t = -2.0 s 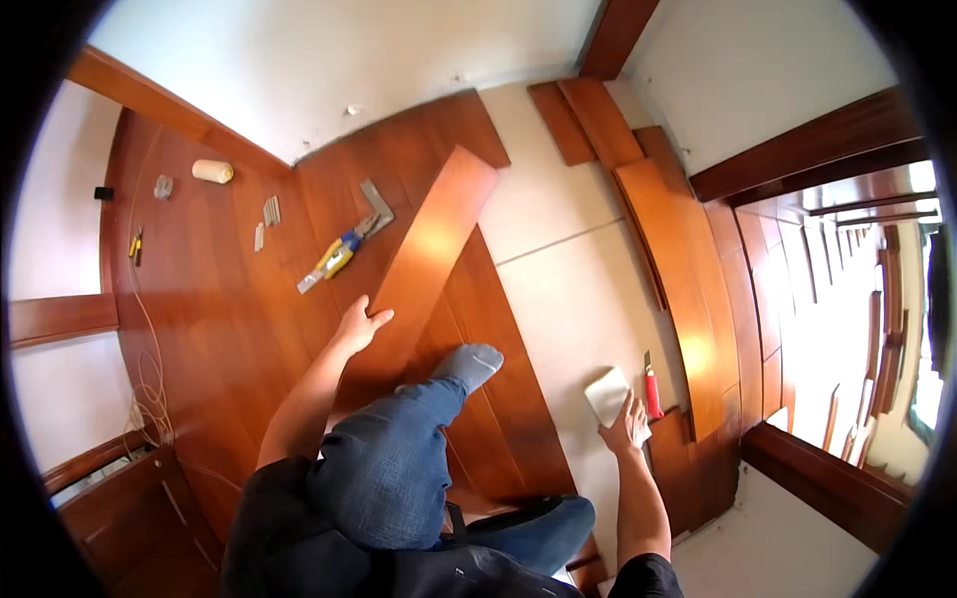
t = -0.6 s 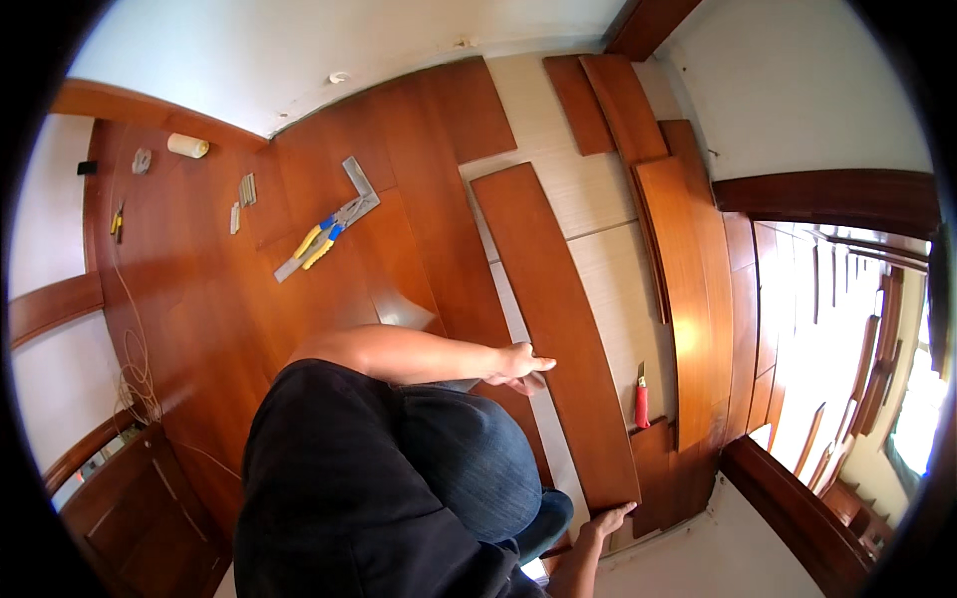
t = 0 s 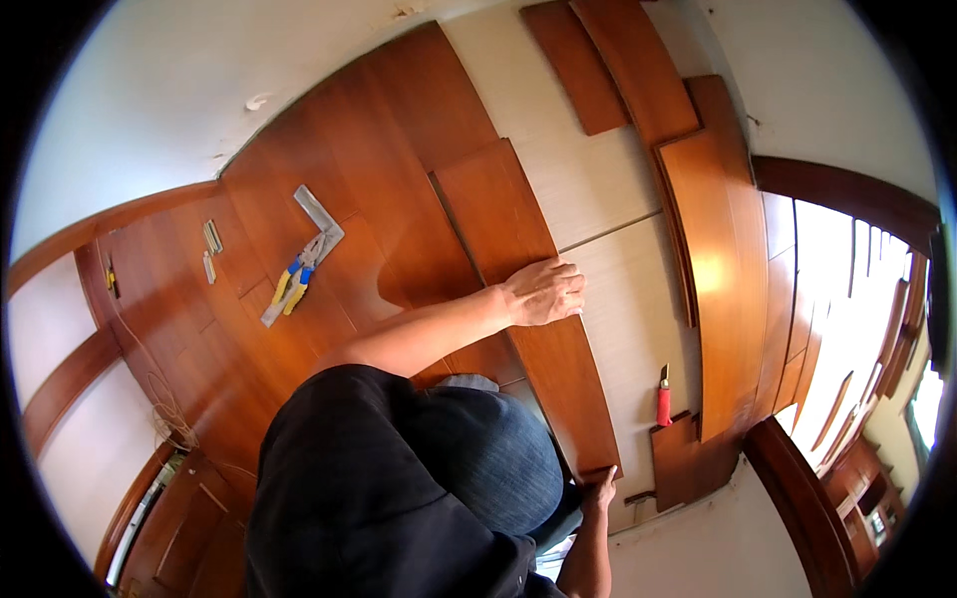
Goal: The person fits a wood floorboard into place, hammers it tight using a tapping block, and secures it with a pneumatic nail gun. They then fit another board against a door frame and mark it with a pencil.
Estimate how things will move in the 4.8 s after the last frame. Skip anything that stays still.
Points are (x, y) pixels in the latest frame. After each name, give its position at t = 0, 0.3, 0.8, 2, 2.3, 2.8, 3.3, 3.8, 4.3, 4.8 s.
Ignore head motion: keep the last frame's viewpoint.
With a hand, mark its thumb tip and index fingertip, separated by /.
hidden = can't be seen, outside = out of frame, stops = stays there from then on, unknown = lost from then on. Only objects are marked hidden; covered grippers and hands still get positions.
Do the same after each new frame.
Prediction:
long reddish wooden floorboard: (544, 314) (492, 333) (514, 356) (544, 291) stops
white tapping block: hidden (493, 464) (493, 464) (516, 478) (587, 415) (620, 326) (623, 330) (617, 330) (631, 338) (631, 338)
claw hammer with yellow handle: (639, 504) (639, 504) (639, 504) (638, 486) (656, 508) (709, 366) (687, 351) (660, 339) (650, 432) (602, 462)
left hand: (578, 311)/(571, 304) (559, 309)/(558, 303) (550, 287)/(567, 285) (483, 437)/(505, 445) (537, 385)/(585, 395) (595, 313)/(620, 311) (592, 346)/(625, 323) (574, 340)/(603, 316) (480, 330)/(511, 302) (490, 330)/(526, 291)
right hand: (616, 466)/(604, 465) (604, 456)/(599, 458) (708, 410)/(735, 421) (646, 498)/(648, 496) (654, 500)/(667, 497) (702, 369)/(720, 357) (684, 350)/(702, 334) (641, 337)/(666, 322) (641, 426)/(652, 429) (602, 461)/(609, 462)

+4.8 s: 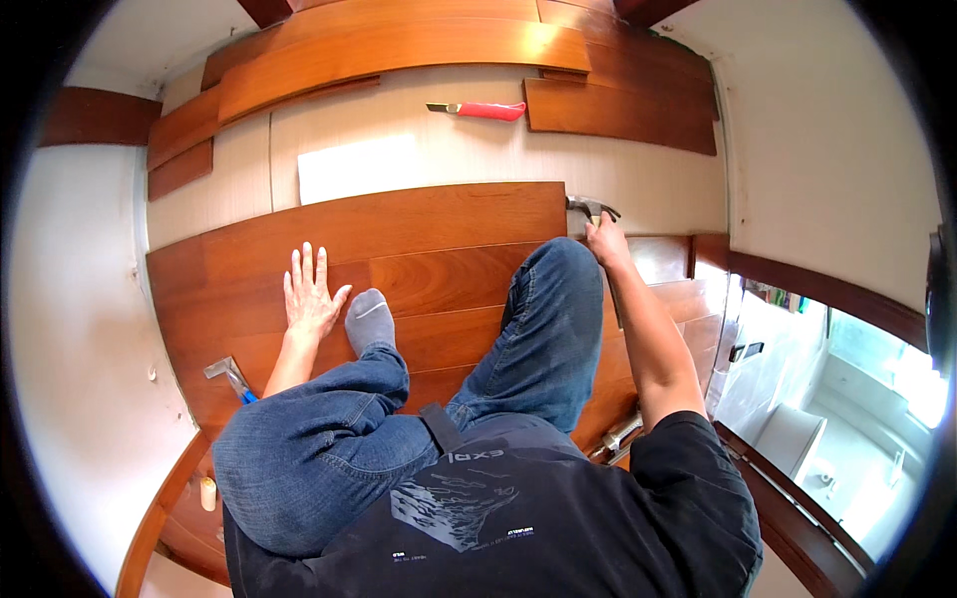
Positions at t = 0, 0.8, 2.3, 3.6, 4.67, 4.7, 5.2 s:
claw hammer with yellow handle: (598, 224) (617, 232) (637, 184) stops
silver pneumatic nail gun: (621, 437) (621, 437) (648, 422) (742, 217) outside outside (737, 64)
left hand: (348, 288)/(321, 248) (346, 279)/(323, 239) (448, 202)/(439, 177) (450, 164)/(453, 160) outside outside (647, 64)/(627, 56)
right hand: (591, 223)/(606, 216) (603, 224)/(617, 217) (648, 404)/(660, 401) (787, 208)/(767, 187) (488, 562)/(490, 558) (475, 563)/(477, 558) (803, 331)/(813, 297)

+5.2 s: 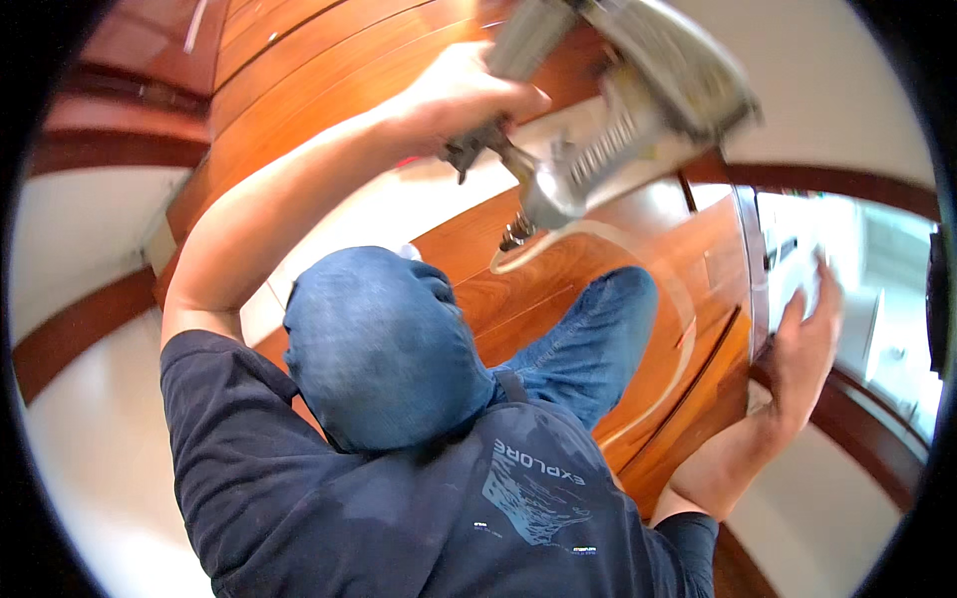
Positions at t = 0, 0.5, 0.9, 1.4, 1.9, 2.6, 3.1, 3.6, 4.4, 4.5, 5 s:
white tapping block: (332, 260) (332, 260) (374, 285) (371, 282) (366, 283) (360, 283) (358, 280) (352, 254) (323, 238) stops
silver pneumatic nail gun: (613, 97) (456, 151) (448, 218) (433, 221) (463, 204) (519, 173) (539, 169) (692, 204) (466, 211) (435, 227) (264, 340)
left hand: (538, 102)/(519, 94) (369, 207)/(366, 203) (316, 270)/(317, 269) (316, 271)/(318, 270) (313, 272)/(315, 270) (311, 275)/(313, 273) (311, 276)/(312, 272) (329, 257)/(316, 252) (325, 425)/(311, 412) (310, 425)/(301, 415) (246, 353)/(242, 354)
right hand: (776, 291)/(783, 251) (453, 180)/(463, 164) (444, 242)/(451, 225) (426, 244)/(431, 235) (459, 226)/(462, 220) (518, 189)/(518, 189) (542, 181)/(542, 183) (717, 244)/(701, 197) (493, 225)/(477, 200) (457, 241)/(449, 221) (255, 356)/(288, 342)

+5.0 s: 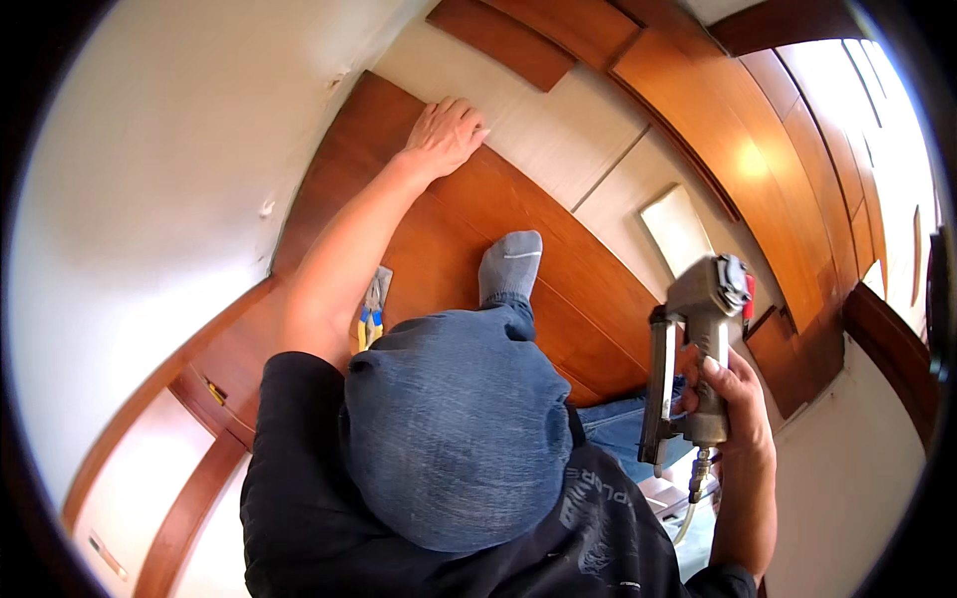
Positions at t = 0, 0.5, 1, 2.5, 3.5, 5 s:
silver pneumatic nail gun: (700, 336) (587, 166) (560, 165) (644, 254) (705, 317) (686, 406)
left hand: (483, 134)/(475, 125) (503, 134)/(494, 133) (509, 137)/(498, 135) (569, 195)/(562, 190) (553, 193)/(548, 188) (527, 245)/(526, 198)
right hand: (710, 361)/(694, 359) (598, 179)/(583, 175) (565, 166)/(552, 172) (643, 265)/(630, 259) (714, 329)/(701, 321) (693, 429)/(683, 428)

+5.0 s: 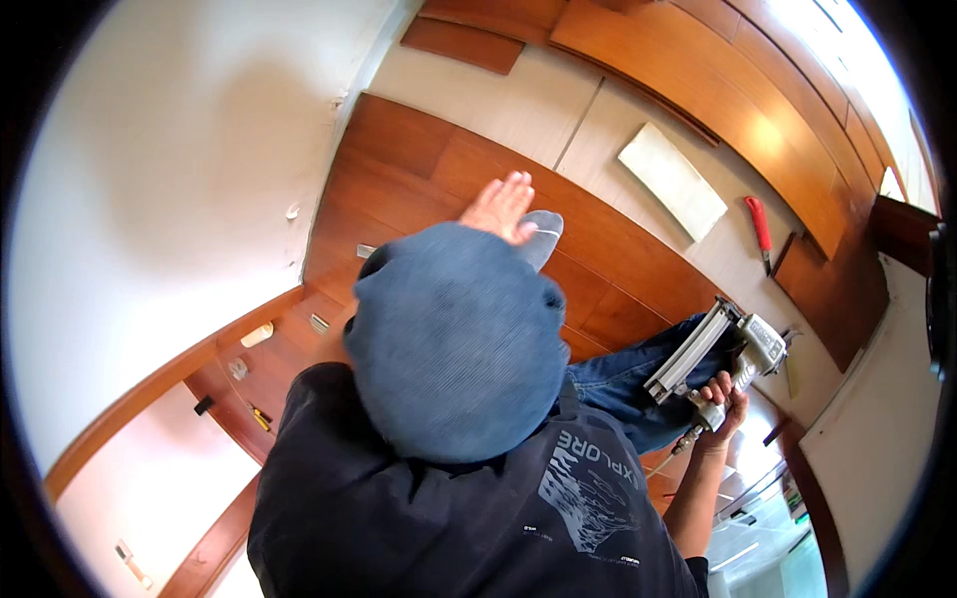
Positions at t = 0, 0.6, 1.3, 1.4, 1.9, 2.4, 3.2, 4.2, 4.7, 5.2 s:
silver pneumatic nail gun: (730, 366) (733, 372) (749, 379) (753, 390) (774, 453) (768, 428) (771, 410) (754, 445) (640, 542) (524, 496)
left hand: (534, 222)/(526, 179) (495, 217)/(486, 174) (626, 212)/(614, 203) (687, 231)/(677, 240) (716, 326)/(708, 317) (693, 357)/(696, 339) (698, 381)/(698, 376) (700, 375)/(704, 359) (703, 371)/(708, 354) (681, 201)/(672, 192)
right hand: (741, 392)/(731, 393) (733, 390)/(721, 392) (726, 373)/(724, 352) (730, 381)/(726, 362) (740, 462)/(731, 460) (760, 441)/(748, 423) (778, 419)/(763, 399) (757, 456)/(741, 441) (620, 532)/(628, 536) (514, 472)/(517, 499)

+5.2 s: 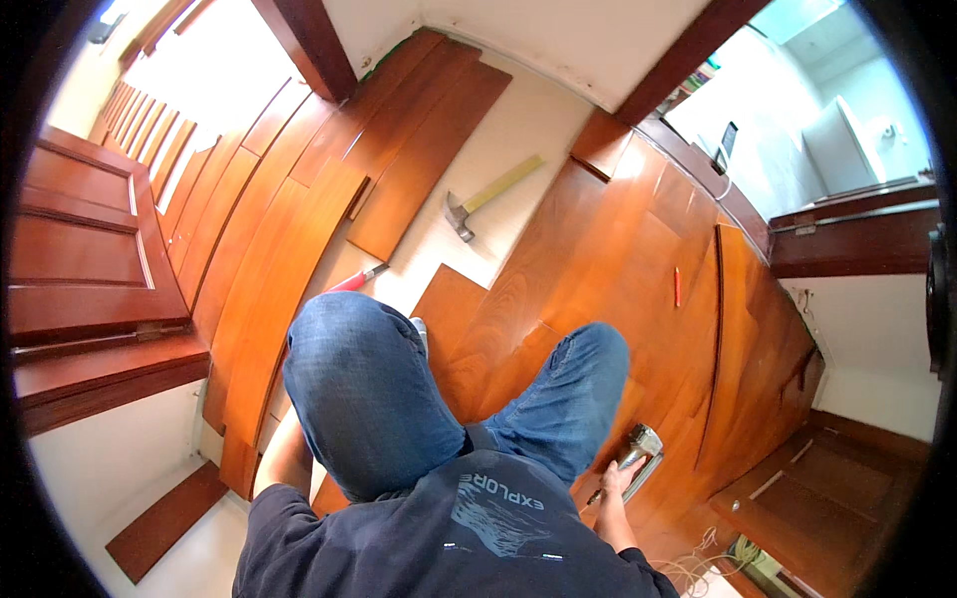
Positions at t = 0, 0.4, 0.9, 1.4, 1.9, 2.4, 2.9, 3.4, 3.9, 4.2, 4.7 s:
claw hammer with yellow handle: (486, 197) (486, 197) (486, 197) (486, 197) (486, 197) (486, 197) (486, 197) (486, 197) (491, 195) (528, 224) (634, 291)
shorter dark wooden floorboard: (423, 161) (423, 161) (423, 161) (423, 161) (423, 161) (423, 161) (423, 161) (430, 148) (430, 146) (440, 146) (442, 152)
left hand: (344, 358)/(339, 364) (339, 373)/(336, 379) (339, 366)/(335, 372) (356, 377)/(353, 380) (385, 383)/(383, 385) (385, 272)/(382, 267) (412, 263)/(378, 219) (403, 261)/(377, 219) (409, 267)/(376, 223) (414, 271)/(383, 223) (437, 225)/(419, 182)
right hand: (614, 461)/(648, 454) (615, 458)/(648, 451) (619, 448)/(651, 447) (593, 376)/(615, 354) (597, 372)/(619, 347) (585, 366)/(610, 340) (606, 378)/(630, 355) (596, 353)/(611, 324) (484, 209)/(478, 195) (516, 235)/(515, 224) (628, 302)/(639, 295)

